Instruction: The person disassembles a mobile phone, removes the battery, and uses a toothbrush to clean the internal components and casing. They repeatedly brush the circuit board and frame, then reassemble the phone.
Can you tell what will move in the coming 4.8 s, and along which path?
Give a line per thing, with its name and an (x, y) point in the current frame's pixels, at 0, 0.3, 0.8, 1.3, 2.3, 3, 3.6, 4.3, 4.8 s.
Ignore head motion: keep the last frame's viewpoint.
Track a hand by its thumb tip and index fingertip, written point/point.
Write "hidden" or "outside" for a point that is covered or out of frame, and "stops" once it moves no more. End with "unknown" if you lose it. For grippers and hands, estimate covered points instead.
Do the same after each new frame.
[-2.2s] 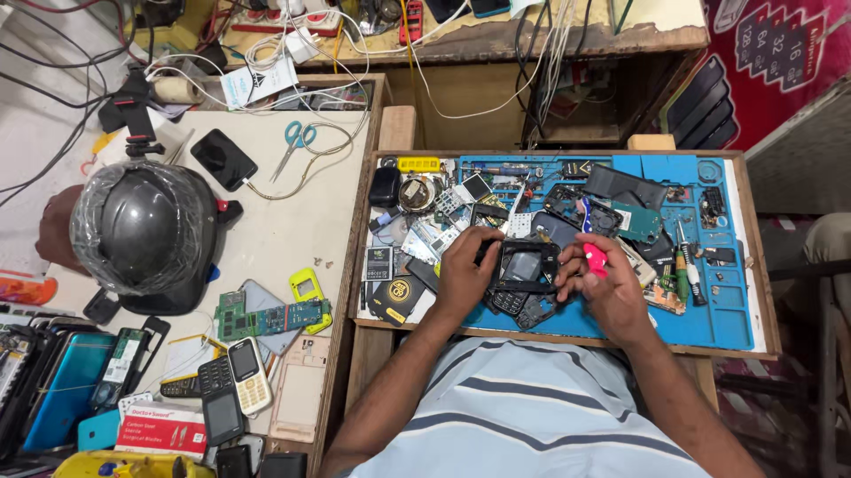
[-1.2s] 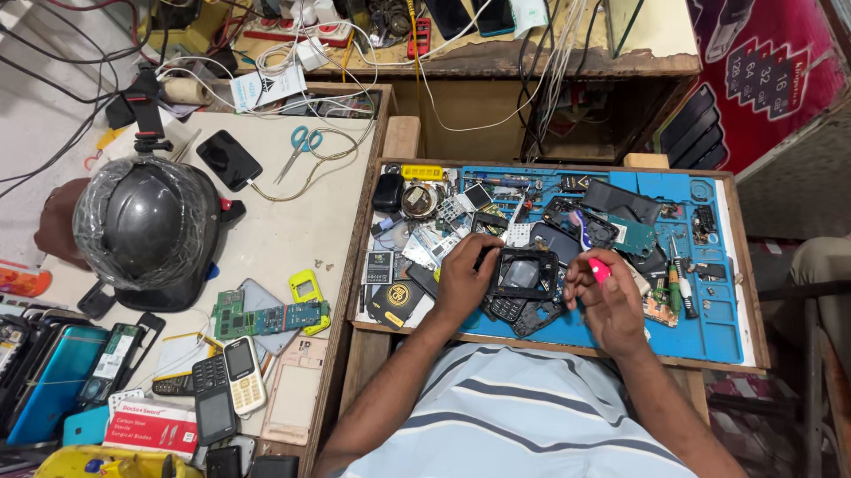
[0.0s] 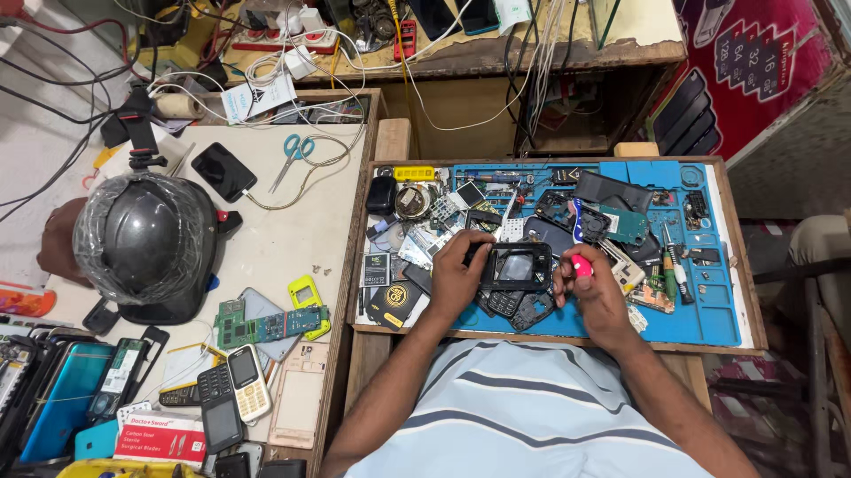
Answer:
black plastic phone frame: (517, 267) (517, 266) (517, 267) (517, 267) (520, 266) (519, 267) (518, 267) (539, 275) (541, 276)
pink and blue toothbrush: (578, 244) (575, 246) (575, 248) (580, 239) (573, 244) (589, 246) (599, 241) (609, 248) (603, 256)
right hand: (588, 278)/(567, 255) (587, 280)/(564, 257) (577, 292)/(566, 259) (583, 281)/(565, 253) (590, 285)/(567, 254) (597, 289)/(580, 256) (571, 284)/(580, 251) (607, 294)/(593, 261) (602, 299)/(586, 265)

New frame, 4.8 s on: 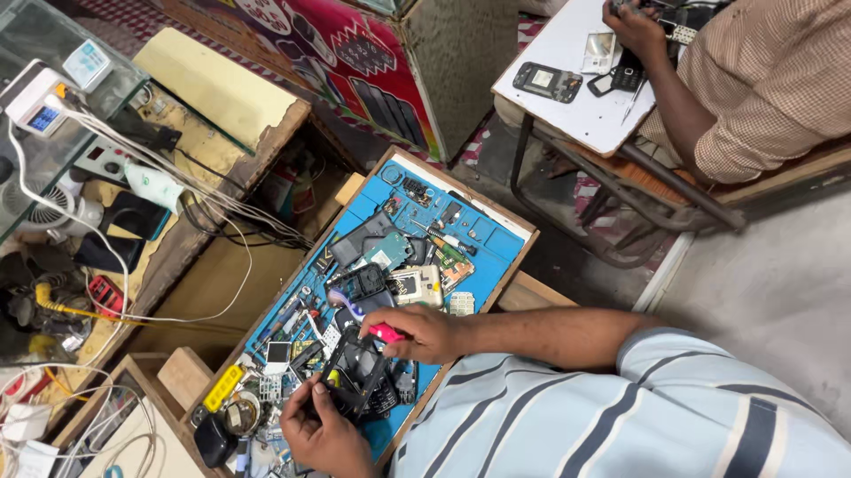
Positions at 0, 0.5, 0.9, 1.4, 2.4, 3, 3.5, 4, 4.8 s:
black plastic phone frame: (354, 370) (343, 378) (341, 376) (338, 374) (307, 392) (307, 392) (299, 395) (286, 400) (290, 407)
pink and blue toothbrush: (364, 320) (364, 312) (360, 316) (354, 314) (356, 380) (359, 394) (362, 373) (373, 337) (367, 345)
left hand: (316, 387)/(306, 385) (298, 420)/(303, 382) (292, 428)/(308, 379) (290, 425)/(307, 368) (266, 443)/(285, 380) (268, 447)/(282, 389) (269, 443)/(273, 391) (254, 453)/(264, 396) (258, 464)/(271, 404)
right hand: (390, 354)/(368, 331) (389, 340)/(368, 324) (392, 349)/(371, 338) (379, 335)/(364, 333) (380, 376)/(349, 376) (384, 389)/(350, 393) (373, 375)/(354, 364) (381, 347)/(366, 338) (374, 352)/(355, 339)

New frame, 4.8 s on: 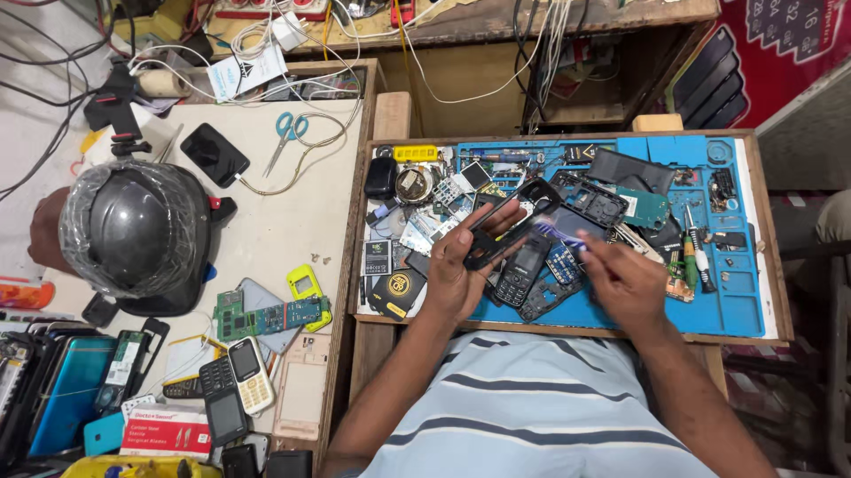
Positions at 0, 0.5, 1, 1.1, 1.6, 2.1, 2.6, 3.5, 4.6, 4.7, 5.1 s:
black plastic phone frame: (511, 223) (520, 231) (544, 244) (545, 249) (543, 242) (546, 244) (541, 245) (558, 264) (525, 255) (522, 246) (504, 233)
pink and blue toothbrush: (582, 246) (593, 241) (558, 269) (567, 257) (597, 240) (599, 241) (612, 236) (615, 249) (596, 242) (585, 249) (553, 268)
left hand: (463, 233)/(491, 205) (477, 237)/(510, 214) (502, 242)/(538, 218) (505, 242)/(538, 221) (499, 247)/(528, 216) (503, 255)/(534, 222) (502, 254)/(526, 220) (539, 291)/(550, 251) (524, 279)/(541, 238) (515, 271)/(532, 241) (472, 260)/(512, 240)
right hand: (579, 256)/(581, 233) (592, 249)/(599, 241) (550, 277)/(567, 267) (562, 263)/(579, 261) (581, 251)/(594, 249) (592, 248)/(598, 252) (609, 245)/(615, 247) (604, 257)/(612, 238) (593, 252)/(598, 228) (582, 257)/(583, 232) (551, 280)/(547, 258)

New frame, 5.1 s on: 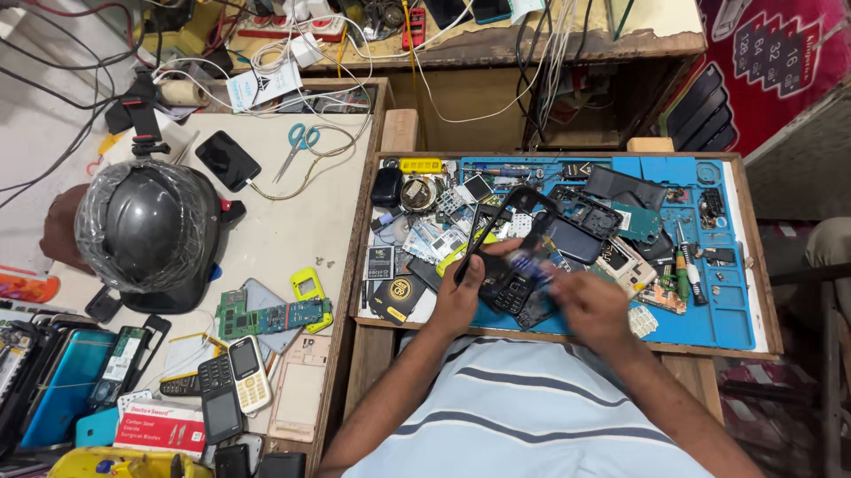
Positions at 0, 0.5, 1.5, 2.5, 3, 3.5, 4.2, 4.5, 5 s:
black plastic phone frame: (507, 239) (510, 235) (498, 235) (504, 238) (504, 231) (501, 234) (503, 236) (486, 227) (530, 261)
pink and blue toothbrush: (552, 276) (547, 278) (550, 264) (552, 272) (549, 266) (533, 287) (619, 226) (578, 251) (558, 259)
left hand: (476, 262)/(513, 247) (478, 256)/(516, 238) (465, 240)/(504, 235) (484, 242)/(500, 239) (484, 241)/(495, 241) (482, 242)/(490, 245) (482, 245)/(489, 245) (472, 235)/(477, 211) (482, 272)/(521, 234)
right hand: (549, 288)/(546, 266) (540, 290)/(536, 276) (546, 280)/(545, 272) (549, 280)/(549, 273) (546, 283)/(545, 268) (540, 289)/(542, 286) (618, 236)/(621, 228) (579, 262)/(581, 234) (559, 271)/(556, 242)

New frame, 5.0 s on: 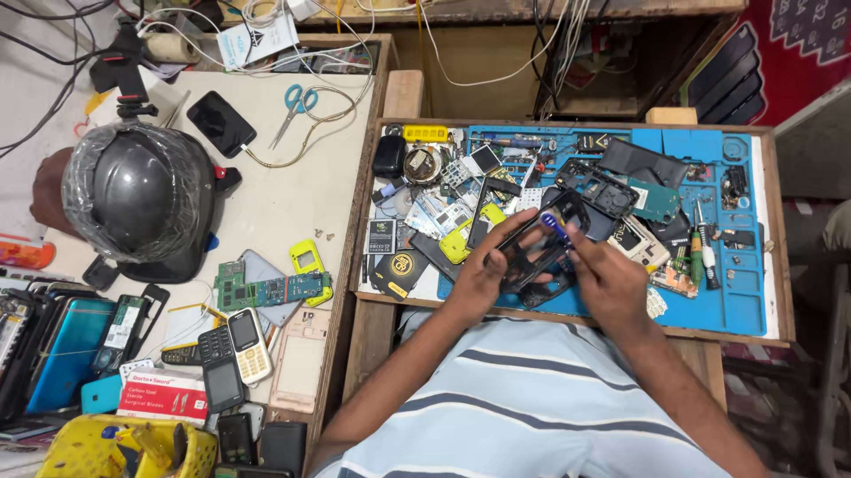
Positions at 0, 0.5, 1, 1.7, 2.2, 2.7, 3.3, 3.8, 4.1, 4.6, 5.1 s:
black plastic phone frame: (540, 244) (533, 240) (528, 240) (529, 241) (538, 250) (536, 252) (535, 255) (536, 252) (540, 267) stops
pink and blue toothbrush: (569, 242) (534, 271) (593, 221) (579, 235) (577, 241) (579, 243) (573, 247) (589, 240) (572, 256) stops
left hand: (490, 256)/(531, 215) (492, 245)/(529, 209) (489, 231)/(521, 210) (508, 233)/(529, 218) (522, 249)/(541, 228) (524, 253)/(539, 229) (518, 251)/(532, 232) (519, 244)/(529, 243) (529, 253)/(534, 246) (534, 264)/(536, 253) (527, 268)/(530, 258)
right hand: (568, 254)/(568, 224) (538, 283)/(527, 259) (604, 240)/(598, 227) (585, 245)/(589, 238) (593, 246)/(589, 239) (588, 250)/(590, 239) (576, 251)/(588, 243) (588, 247)/(602, 219) (568, 263)/(585, 222) stops

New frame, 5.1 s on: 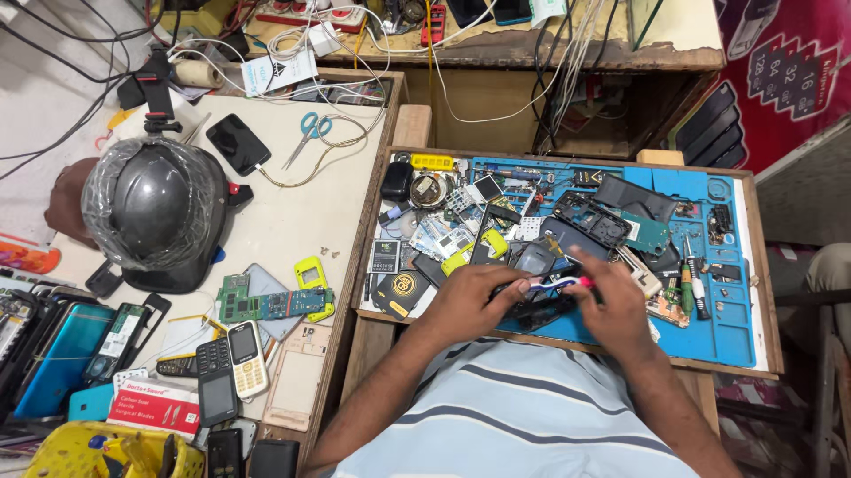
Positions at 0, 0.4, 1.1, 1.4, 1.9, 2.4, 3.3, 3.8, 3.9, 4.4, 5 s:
black plastic phone frame: (539, 292) (541, 281) (540, 286) (537, 283) (536, 291) (537, 291) (529, 273) (540, 281) (541, 288) (540, 283) (538, 277)
pink and blue toothbrush: (566, 280) (573, 271) (570, 276) (571, 273) (566, 278) (567, 276) (586, 260) (575, 268) (570, 274) (574, 268) (576, 265)
left hand: (529, 287)/(532, 279) (523, 282)/(529, 270) (525, 281)/(529, 273) (519, 281)/(519, 274) (527, 288)/(528, 280) (526, 288)/(528, 281) (513, 269)/(518, 276) (525, 275)/(524, 272) (536, 281)/(536, 275) (523, 279)/(525, 283) (519, 276)/(523, 279)
right hand: (569, 283)/(580, 246) (581, 273)/(586, 248) (572, 278)/(595, 234) (574, 279)/(592, 235) (565, 284)/(575, 244) (567, 284)/(573, 246) (585, 268)/(589, 243) (582, 274)/(586, 241) (575, 279)/(581, 247) (583, 274)/(586, 244) (579, 274)/(584, 246)

